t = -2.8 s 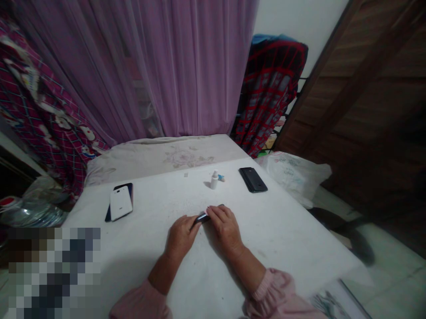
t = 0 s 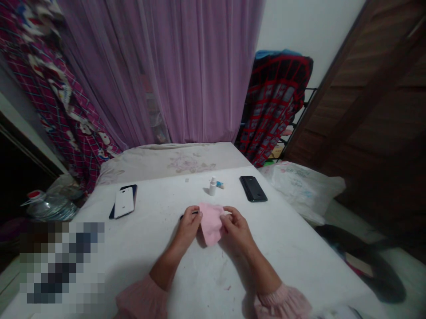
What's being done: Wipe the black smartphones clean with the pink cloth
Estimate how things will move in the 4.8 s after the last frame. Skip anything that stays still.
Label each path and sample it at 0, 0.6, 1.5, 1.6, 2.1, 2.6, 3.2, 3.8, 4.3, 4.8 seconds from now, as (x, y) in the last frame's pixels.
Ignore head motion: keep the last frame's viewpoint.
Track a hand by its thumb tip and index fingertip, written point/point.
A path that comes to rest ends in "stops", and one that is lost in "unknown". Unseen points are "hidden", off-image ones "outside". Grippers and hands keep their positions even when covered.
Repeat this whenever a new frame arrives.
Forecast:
black smartphone: (194, 214) (194, 214) (194, 214) (194, 214) (194, 214) (194, 214) (194, 214) (192, 221) (194, 224) (197, 222)
pink cloth: (211, 222) (213, 232) (209, 234) (210, 235) (208, 233) (208, 233) (197, 240) (202, 222) (202, 212) (195, 216)
left hand: (203, 212)/(199, 205) (212, 231)/(211, 220) (210, 231)/(209, 228) (210, 232)/(208, 227) (198, 234)/(203, 229) (209, 243)/(208, 235) (199, 236)/(197, 237) (185, 220)/(183, 218) (192, 235)/(187, 219) (188, 235)/(188, 220)
right hand: (220, 214)/(220, 211) (220, 235)/(215, 221) (217, 222)/(220, 226) (215, 226)/(217, 225) (218, 224)/(213, 221) (212, 229)/(212, 223) (203, 250)/(196, 236) (209, 228)/(201, 220) (198, 228)/(200, 215) (191, 233)/(190, 220)

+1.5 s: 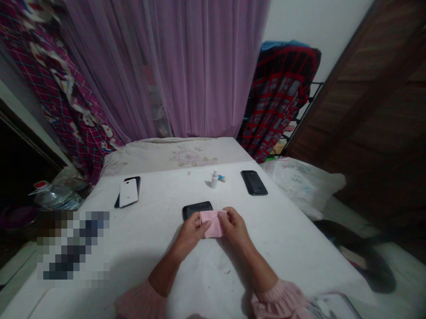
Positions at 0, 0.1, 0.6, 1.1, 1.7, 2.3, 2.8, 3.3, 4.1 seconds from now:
pink cloth: (211, 223) (211, 224) (209, 223) (210, 223) (199, 229) (204, 213) (203, 204) (197, 207) (199, 207)
left hand: (211, 221)/(211, 218) (212, 222)/(209, 217) (200, 224)/(205, 219) (210, 231)/(210, 225) (201, 225)/(199, 227) (187, 211)/(186, 209) (193, 225)/(189, 210) (190, 225)/(190, 211) (185, 221)/(189, 205)
right hand: (219, 212)/(221, 217) (216, 216)/(218, 216) (219, 214)/(214, 212) (213, 219)/(214, 214) (205, 238)/(198, 225) (211, 218)/(203, 211) (200, 218)/(202, 206) (193, 223)/(192, 211) (187, 221)/(186, 207)

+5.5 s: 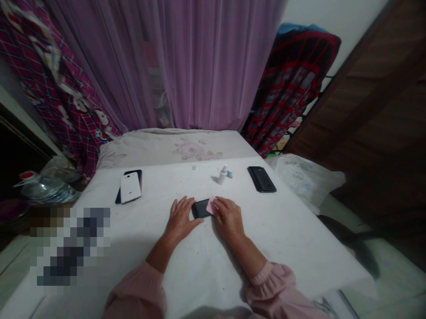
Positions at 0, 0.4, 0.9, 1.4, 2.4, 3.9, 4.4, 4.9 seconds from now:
pink cloth: (211, 206) (212, 204) (214, 201) (211, 201) (211, 202) (197, 206) (202, 215) (220, 211)
right hand: (215, 208)/(212, 201) (217, 207)/(216, 206) (213, 199)/(215, 199) (212, 202)/(210, 203) (207, 216)/(206, 203) (195, 219)/(193, 207) (204, 230)/(199, 216) (222, 223)/(218, 209)

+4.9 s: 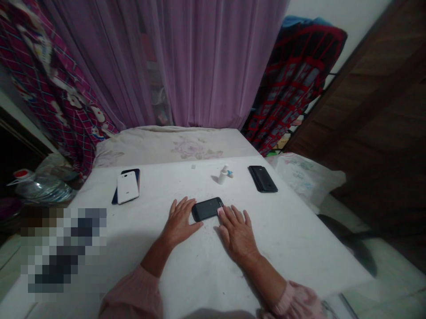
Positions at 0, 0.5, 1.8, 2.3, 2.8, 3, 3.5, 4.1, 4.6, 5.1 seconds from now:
pink cloth: (220, 212) (217, 200) (219, 207) (215, 198) (205, 202) (194, 208) (199, 209) (215, 211) (218, 210) (198, 203)
right hand: (222, 225)/(218, 210) (217, 210)/(214, 199) (220, 222)/(217, 207) (214, 208)/(212, 196) (203, 211)/(202, 198) (194, 214)/(193, 201) (196, 222)/(193, 210) (216, 225)/(212, 211) (217, 223)/(214, 209) (195, 216)/(192, 205)

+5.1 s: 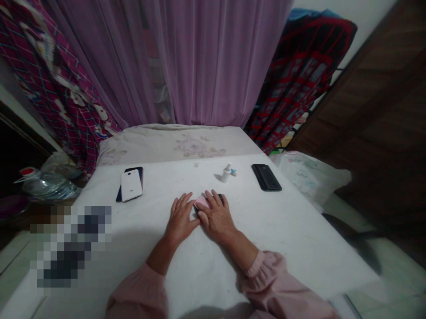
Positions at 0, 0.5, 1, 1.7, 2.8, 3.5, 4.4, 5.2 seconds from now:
pink cloth: (202, 201) (207, 212) (218, 207) (217, 198) (207, 199) (211, 199) (202, 203) (202, 201)
right hand: (198, 214)/(195, 203) (207, 224)/(201, 214) (222, 219)/(215, 207) (214, 212)/(213, 200) (201, 215)/(201, 201) (206, 215)/(208, 200) (198, 220)/(197, 204) (196, 218)/(196, 202)

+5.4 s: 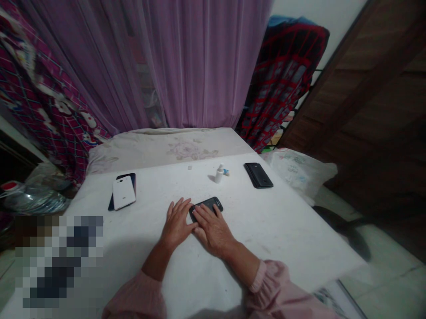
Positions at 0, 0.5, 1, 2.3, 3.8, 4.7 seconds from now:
pink cloth: (196, 209) (217, 207) (206, 198) (214, 204) hidden hidden
right hand: (194, 229)/(192, 212) (213, 222)/(214, 206) (201, 212)/(202, 198) (217, 215)/(212, 202) (206, 209)/(203, 196) (200, 214)/(198, 200)

